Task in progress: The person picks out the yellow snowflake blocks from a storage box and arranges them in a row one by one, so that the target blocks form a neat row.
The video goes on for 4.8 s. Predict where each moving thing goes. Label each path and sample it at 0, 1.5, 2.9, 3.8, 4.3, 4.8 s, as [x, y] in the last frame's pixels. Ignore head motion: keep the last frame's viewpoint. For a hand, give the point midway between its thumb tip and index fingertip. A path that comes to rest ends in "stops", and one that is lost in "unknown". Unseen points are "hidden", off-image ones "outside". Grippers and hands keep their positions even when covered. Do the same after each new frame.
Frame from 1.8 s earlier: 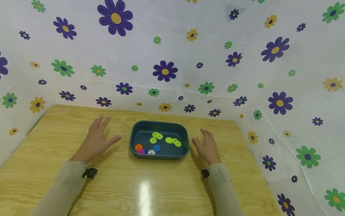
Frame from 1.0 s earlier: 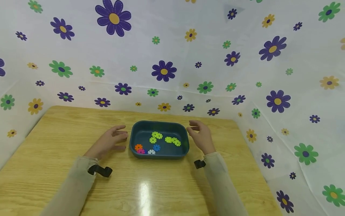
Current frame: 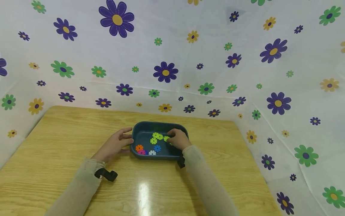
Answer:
yellow snowflake block: [168, 139] [182, 131] [196, 143] stops
right hand: [168, 136] [184, 127] [199, 140] [191, 132] [175, 134] [166, 138]

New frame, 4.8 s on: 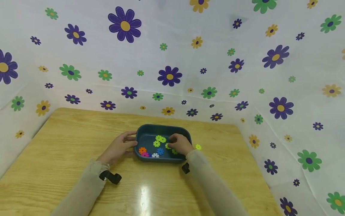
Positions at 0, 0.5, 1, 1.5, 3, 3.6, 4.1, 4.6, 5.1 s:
yellow snowflake block: [168, 146] [167, 146] [167, 146] [170, 141] [204, 147] stops
right hand: [169, 141] [167, 144] [168, 144] [172, 137] [205, 144] [205, 143] [208, 141] [201, 137] [183, 138]

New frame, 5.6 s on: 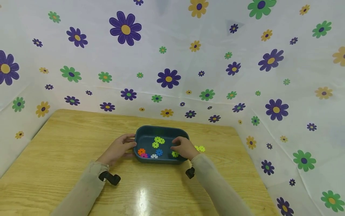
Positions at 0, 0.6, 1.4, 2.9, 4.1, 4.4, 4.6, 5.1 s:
yellow snowflake block: hidden hidden [168, 152] [209, 149] stops
right hand: [173, 144] [171, 144] [168, 148] [209, 145] [199, 139] [185, 140] [178, 143] [169, 150]

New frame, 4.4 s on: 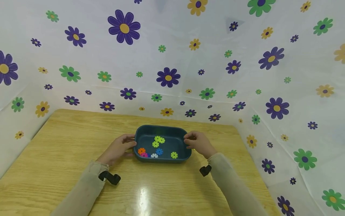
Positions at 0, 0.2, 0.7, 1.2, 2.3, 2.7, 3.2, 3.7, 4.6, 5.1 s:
yellow snowflake block: [174, 155] [174, 155] [171, 155] [169, 152] [168, 148] [182, 142] [211, 143] [215, 149] stops
right hand: [185, 139] [178, 142] [170, 149] [169, 148] [168, 144] [182, 138] [210, 139] [215, 145] [211, 140] [184, 132]

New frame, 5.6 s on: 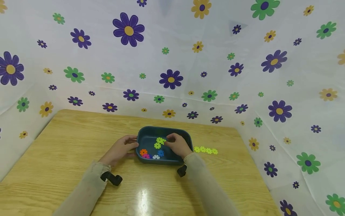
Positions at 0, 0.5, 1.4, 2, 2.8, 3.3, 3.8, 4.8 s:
yellow snowflake block: [163, 142] [163, 142] [160, 146] [159, 147] [201, 138] [222, 151] stops
right hand: [166, 139] [163, 141] [161, 144] [161, 147] [201, 135] [223, 148] [221, 148] [179, 139]

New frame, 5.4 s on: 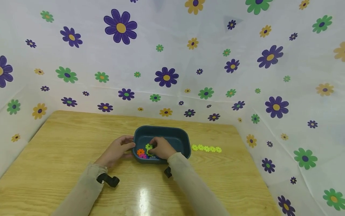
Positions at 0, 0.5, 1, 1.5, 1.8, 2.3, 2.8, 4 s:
yellow snowflake block: [149, 152] [149, 150] [152, 148] [201, 140] [224, 148] stops
right hand: [150, 148] [150, 149] [153, 144] [202, 136] [223, 144] [224, 146] [224, 143] [153, 142]

